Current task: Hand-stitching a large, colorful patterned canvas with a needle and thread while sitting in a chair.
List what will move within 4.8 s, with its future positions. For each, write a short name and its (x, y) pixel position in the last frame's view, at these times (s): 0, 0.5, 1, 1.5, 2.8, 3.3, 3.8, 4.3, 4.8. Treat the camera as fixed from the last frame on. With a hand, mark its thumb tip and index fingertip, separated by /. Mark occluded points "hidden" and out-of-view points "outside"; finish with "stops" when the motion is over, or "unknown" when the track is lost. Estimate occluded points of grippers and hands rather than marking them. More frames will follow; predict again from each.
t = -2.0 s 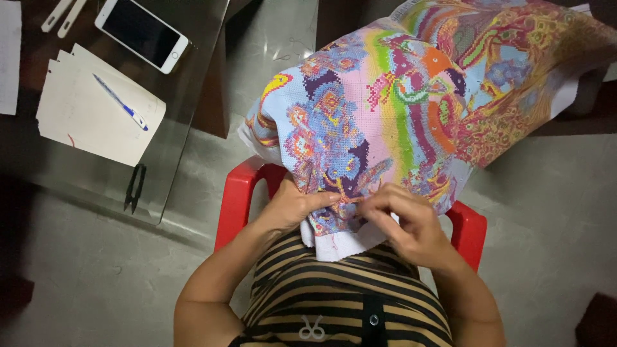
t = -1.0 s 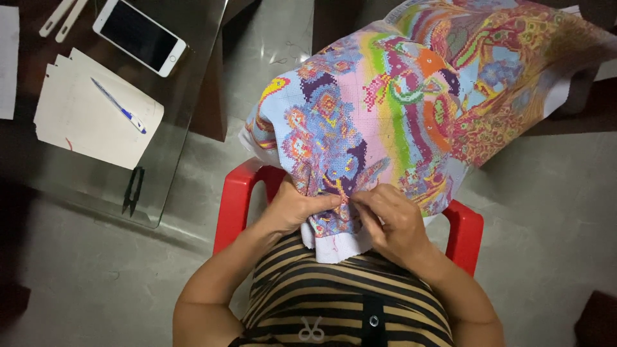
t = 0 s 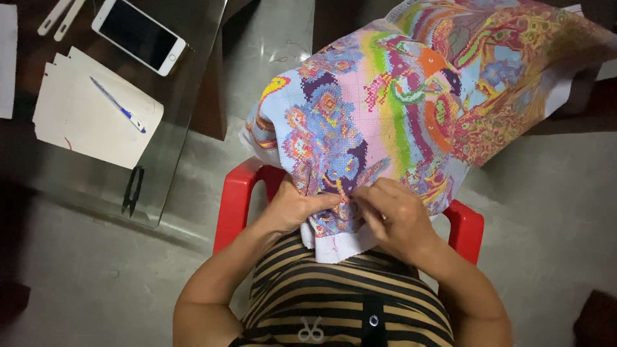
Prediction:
sewing needle with thread: (349, 196) (349, 196) (348, 195) (347, 195) (347, 195) (331, 201) (340, 200) (348, 199) (347, 199)
right hand: (360, 202)/(354, 198) (357, 202)/(353, 200) (356, 202)/(351, 200) (359, 200)/(354, 200) (355, 202)/(349, 195) (335, 223)/(328, 214) (498, 206)/(507, 205) (359, 210)/(352, 202) (357, 208)/(352, 203)

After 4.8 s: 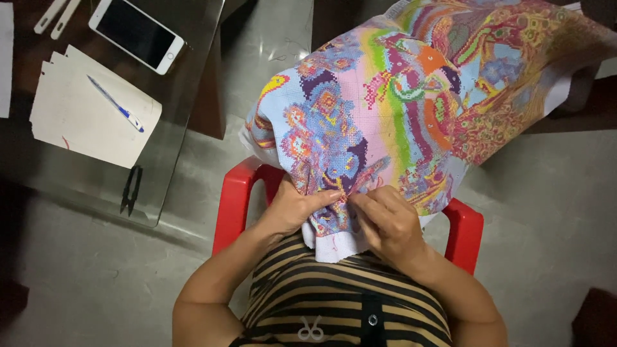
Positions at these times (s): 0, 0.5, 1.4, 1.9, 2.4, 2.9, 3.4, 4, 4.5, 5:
sewing needle with thread: (347, 198) (349, 199) (353, 201) (352, 201) (351, 201) (357, 199) (357, 201) (357, 199) (361, 200) (363, 204)
left hand: (341, 198)/(337, 175) (339, 192)/(339, 173) (349, 206)/(344, 177) (351, 204)/(345, 175) (352, 203)/(344, 175) (353, 206)/(348, 187) (354, 206)/(350, 186) (351, 215)/(345, 194) (351, 206)/(346, 190) (356, 201)/(352, 185)
right hand: (357, 207)/(352, 202) (448, 287)/(438, 300) (356, 209)/(352, 202) (359, 211)/(352, 204) (358, 208)/(355, 205) (362, 208)/(358, 206) (363, 208)/(358, 207) (363, 211)/(361, 208) (367, 208)/(362, 205) (370, 212)/(365, 208)

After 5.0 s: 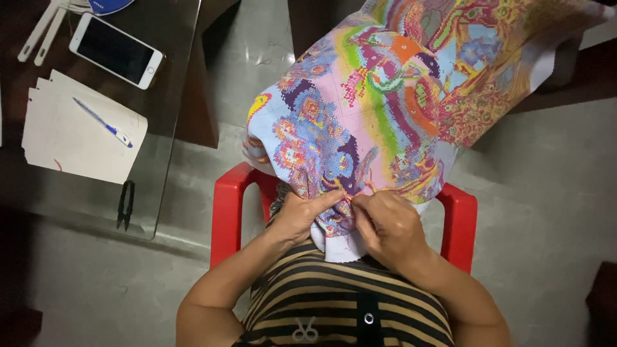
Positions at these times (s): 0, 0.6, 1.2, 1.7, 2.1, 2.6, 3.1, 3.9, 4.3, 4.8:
colorful cross-stitch canvas: (393, 101) (392, 102) (393, 104) (394, 103) (393, 105) (406, 93) (402, 100) stops
sewing needle with thread: (350, 200) (350, 199) (345, 196) (353, 201) (355, 201) (383, 185) (363, 195) (365, 191) (371, 190) (374, 191)
left hand: (344, 197)/(340, 181) (345, 196)/(342, 180) (345, 199)/(336, 178) (350, 204)/(344, 190) (348, 204)/(345, 197) (373, 187)/(373, 177) (364, 195)/(357, 180) (354, 194)/(347, 181) (361, 191)/(358, 181) (365, 189)/(367, 180)
right hand: (357, 207)/(352, 204) (355, 207)/(351, 204) (350, 207)/(354, 207) (353, 205)/(353, 201) (351, 206)/(358, 199) (418, 274)/(400, 250) (362, 201)/(364, 195) (368, 195)/(364, 193) (375, 195)/(371, 193) (380, 194)/(376, 192)

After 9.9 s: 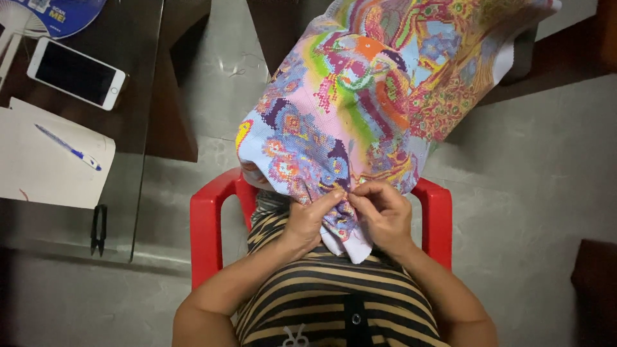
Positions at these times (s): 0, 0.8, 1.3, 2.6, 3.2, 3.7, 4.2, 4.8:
sewing needle with thread: (349, 192) (334, 185) (356, 146) (410, 94) (422, 64) (358, 116) (313, 152) (333, 170)
left hand: (345, 197)/(336, 186) (343, 196)/(334, 180) (342, 204)/(333, 191) (342, 198)/(334, 184) (335, 194)/(332, 191) (327, 192)/(319, 176) (311, 194)/(299, 178) (311, 198)/(302, 184)
right hand: (352, 196)/(353, 192) (342, 183)/(341, 190) (364, 142)/(362, 139) (419, 97)/(412, 98) (427, 66)/(428, 74) (403, 97)/(403, 98) (317, 156)/(315, 158) (338, 172)/(331, 170)

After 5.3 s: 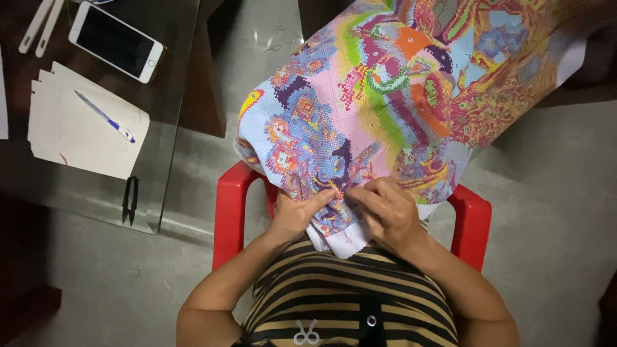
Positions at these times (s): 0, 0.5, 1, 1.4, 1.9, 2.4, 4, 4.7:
right hand: (358, 203)/(349, 196) (355, 200)/(347, 195) (358, 197)/(349, 192) (354, 190)/(342, 189) (350, 190)/(338, 189) (347, 191)/(341, 192) (384, 239)/(363, 237) (362, 206)/(356, 204)

